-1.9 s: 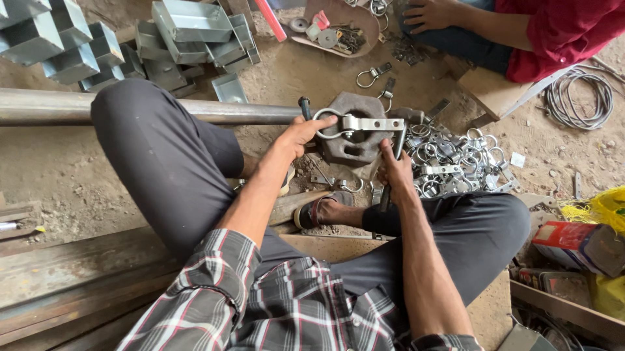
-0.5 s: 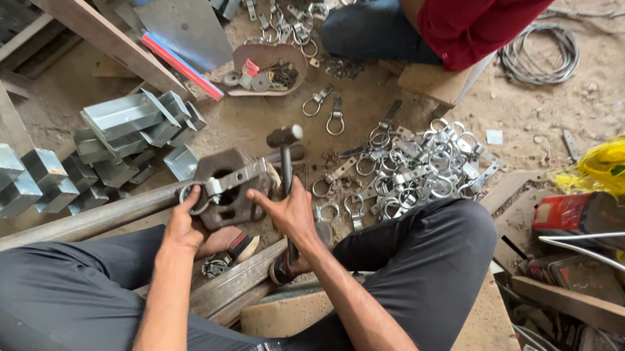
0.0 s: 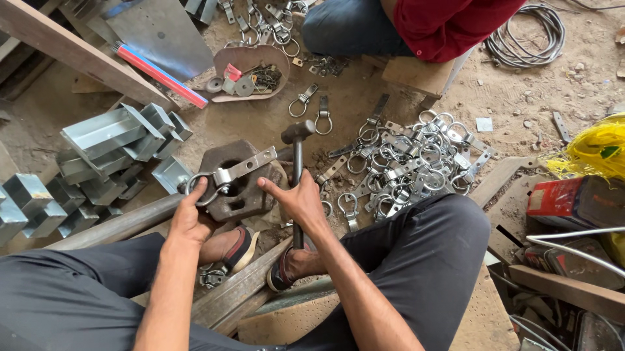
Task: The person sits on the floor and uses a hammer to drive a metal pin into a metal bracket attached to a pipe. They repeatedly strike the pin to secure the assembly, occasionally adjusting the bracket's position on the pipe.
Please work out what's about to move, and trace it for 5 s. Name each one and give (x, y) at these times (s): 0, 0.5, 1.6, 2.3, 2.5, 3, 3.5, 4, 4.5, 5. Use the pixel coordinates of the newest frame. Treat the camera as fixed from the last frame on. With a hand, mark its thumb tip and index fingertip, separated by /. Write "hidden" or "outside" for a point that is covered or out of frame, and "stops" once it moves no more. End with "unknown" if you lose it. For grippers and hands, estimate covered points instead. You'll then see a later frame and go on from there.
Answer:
steel hammer: (298, 171) (309, 176) (307, 175) (304, 181) (307, 181) (314, 184) (338, 241) (334, 228) stops
steel punch pin: hidden (193, 199) (209, 198) (207, 199) (207, 199) (172, 201) (183, 209) (180, 207) (174, 198) (167, 202)
shiny metal bracket with ring: (230, 175) (241, 175) (241, 168) (237, 170) (239, 171) (227, 176) (205, 186) stops
left hand: (204, 178)/(216, 177) (214, 185)/(220, 183) (216, 184)/(234, 188) (217, 183)/(234, 181) (218, 183)/(236, 182) (195, 191)/(194, 192) (210, 202)/(204, 212) (187, 200)/(198, 217) (174, 199)/(200, 200) (168, 204)/(185, 208)
right hand: (261, 184)/(290, 185) (274, 189)/(298, 188) (280, 178)/(301, 182) (283, 176)/(300, 184) (284, 177)/(299, 185) (285, 175)/(306, 185) (332, 229)/(332, 248) (321, 216)/(328, 236) stops

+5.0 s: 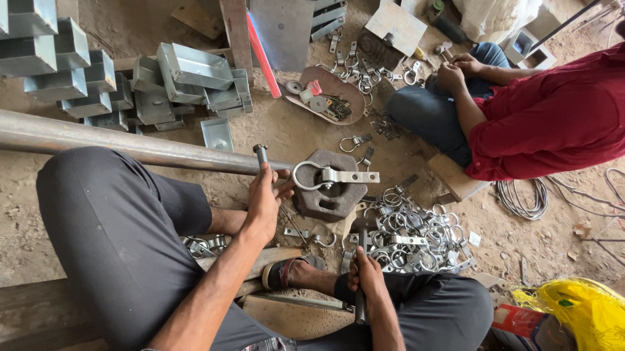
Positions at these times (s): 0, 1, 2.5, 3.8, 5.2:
steel punch pin: (265, 165) (258, 166) (267, 170) (257, 160) (357, 160)
left hand: (265, 167)/(276, 179) (265, 167)/(275, 176) (294, 173)/(281, 180) (287, 165)/(270, 163) (362, 169)/(363, 165)
right hand: (359, 248)/(353, 261) (364, 263)/(359, 255) stops

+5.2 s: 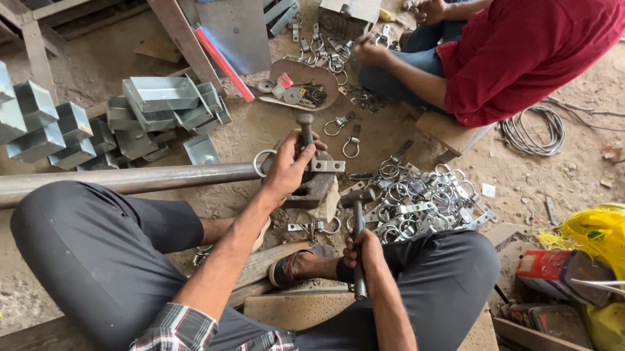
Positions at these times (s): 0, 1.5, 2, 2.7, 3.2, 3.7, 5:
steel hammer: (358, 236) (354, 234) (356, 236) (375, 192) (368, 188) (446, 199) (389, 254)
steel punch pin: (308, 138) (311, 145) (321, 147) (331, 154) (333, 158) (334, 159) (307, 146)
left hand: (314, 146)/(316, 141) (319, 149)/(317, 142) (332, 154)/(331, 144) (339, 161)/(335, 156) (342, 165)/(338, 153) (341, 165)/(340, 156) (316, 151)/(315, 143)
right hand: (356, 238)/(351, 233) (353, 237)/(346, 231) (356, 221)/(346, 231) (370, 206)/(364, 217) (363, 202)/(361, 206) (370, 198)/(365, 200) (394, 250)/(376, 258)

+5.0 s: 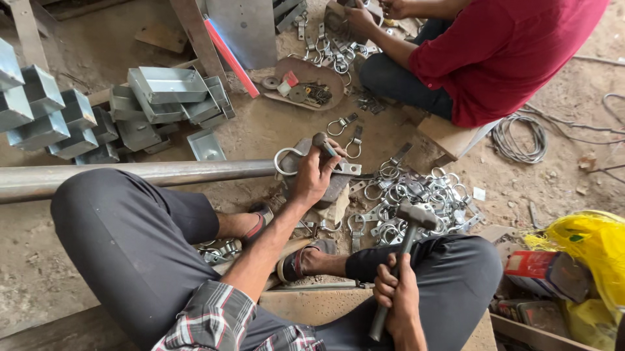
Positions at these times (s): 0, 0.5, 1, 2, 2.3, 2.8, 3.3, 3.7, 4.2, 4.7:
steel hammer: (402, 258) (397, 255) (395, 252) (391, 253) (390, 246) (391, 199) (387, 189) (496, 184) (399, 250) (395, 243)
steel punch pin: (329, 150) (334, 154) (339, 158) (343, 158) (350, 162) (351, 163) (354, 167) (340, 158) (333, 153) (337, 153)
left hand: (338, 155)/(336, 147) (347, 159)/(346, 156) (350, 163)/(350, 154) (354, 165)/(353, 156) (359, 169)/(352, 160) (359, 173)/(355, 159) (358, 169)/(354, 161) (348, 162)/(349, 154) (346, 155)/(346, 152) (349, 155)/(348, 153)
right hand: (408, 255)/(389, 262) (403, 250)/(387, 262) (399, 248)/(384, 259) (399, 249)/(382, 261) (395, 243)/(382, 262) (395, 207)/(389, 222) (387, 213)/(381, 221) (483, 216)/(455, 224) (402, 243)/(388, 256) (397, 238)/(385, 252)

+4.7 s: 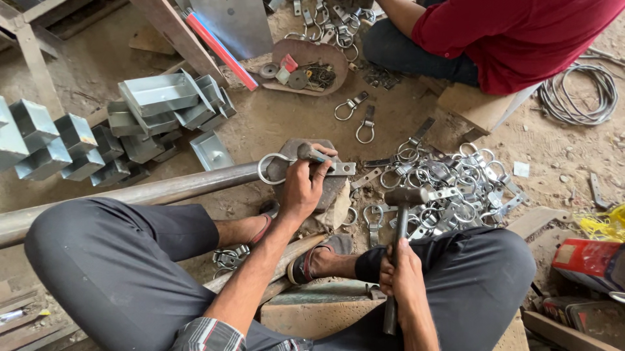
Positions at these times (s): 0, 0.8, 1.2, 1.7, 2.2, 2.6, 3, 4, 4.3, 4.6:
steel hammer: (399, 246) (401, 246) (399, 246) (408, 231) (369, 202) (475, 183) (370, 214) (378, 195) (437, 284) (447, 302)
steel punch pin: (316, 157) (314, 156) (324, 159) (340, 165) (337, 173) (343, 168) (345, 171) (339, 165) (321, 162) (313, 176)
left hand: (329, 159)/(331, 154) (327, 160)/(330, 156) (336, 165)/(334, 156) (346, 170)/(341, 159) (348, 179)/(343, 167) (350, 174)/(348, 162) (352, 173)/(349, 160) (349, 169)/(345, 158) (329, 167)/(335, 164) (325, 177)/(327, 174)
right hand: (402, 240)/(390, 256) (405, 241)/(390, 256) (403, 241)/(389, 258) (403, 240)/(393, 255) (366, 218)/(365, 229) (421, 226)/(415, 213) (366, 236)/(365, 247) (382, 220)/(375, 234) (438, 289)/(422, 307) (451, 309)/(431, 320)

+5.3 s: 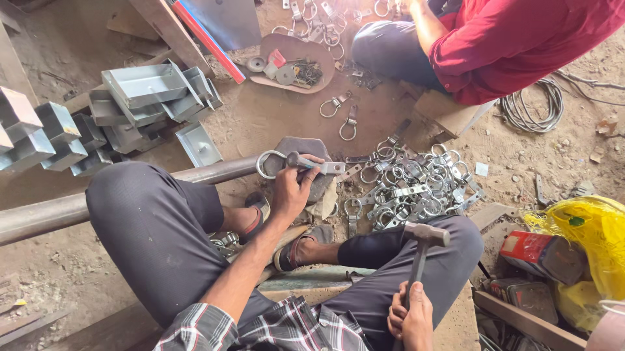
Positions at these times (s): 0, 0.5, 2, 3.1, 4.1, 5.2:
steel hammer: (414, 278) (413, 278) (369, 229) (412, 282) stops
steel punch pin: (305, 163) (316, 162) (324, 167) (303, 147) (313, 142) (312, 150)
left hand: (318, 167)/(319, 164) (323, 168)/(324, 165) (332, 167)/(332, 160) (315, 153)/(316, 150) (323, 148)/(319, 143) (321, 157)/(320, 155)
right hand: (421, 283)/(401, 294) (418, 281)/(399, 294) (372, 243)/(366, 256) (419, 288)/(399, 300) stops

